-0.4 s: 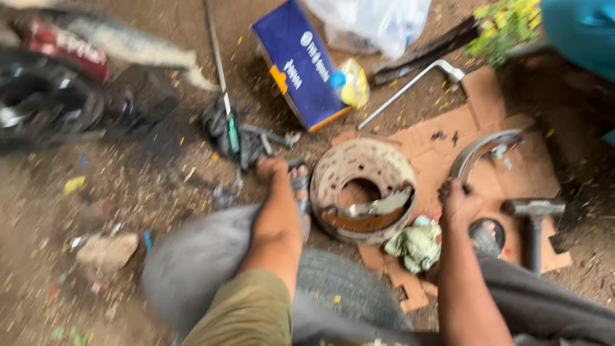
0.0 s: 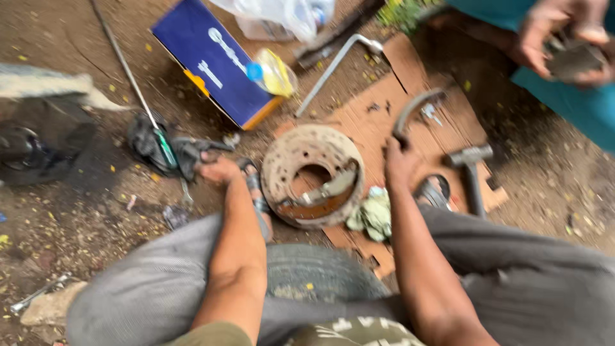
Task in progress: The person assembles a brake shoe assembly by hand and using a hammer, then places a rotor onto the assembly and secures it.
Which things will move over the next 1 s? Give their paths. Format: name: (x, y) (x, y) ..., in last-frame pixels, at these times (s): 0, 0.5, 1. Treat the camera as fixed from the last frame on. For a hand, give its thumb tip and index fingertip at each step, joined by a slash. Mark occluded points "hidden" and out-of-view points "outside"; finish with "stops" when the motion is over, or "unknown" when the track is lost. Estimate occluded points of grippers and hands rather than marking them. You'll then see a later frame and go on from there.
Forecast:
curved metal brake shoe: (410, 108) (402, 133) (402, 133)
short dark metal punch: (262, 143) (360, 134) (361, 157)
brake shoe with silver lever: (327, 192) (327, 192) (338, 182)
left hand: (206, 152)/(208, 162) (358, 150)/(353, 150) (333, 183)/(322, 180)
right hand: (393, 138)/(394, 132) (358, 160)/(360, 150) (364, 164)/(371, 158)

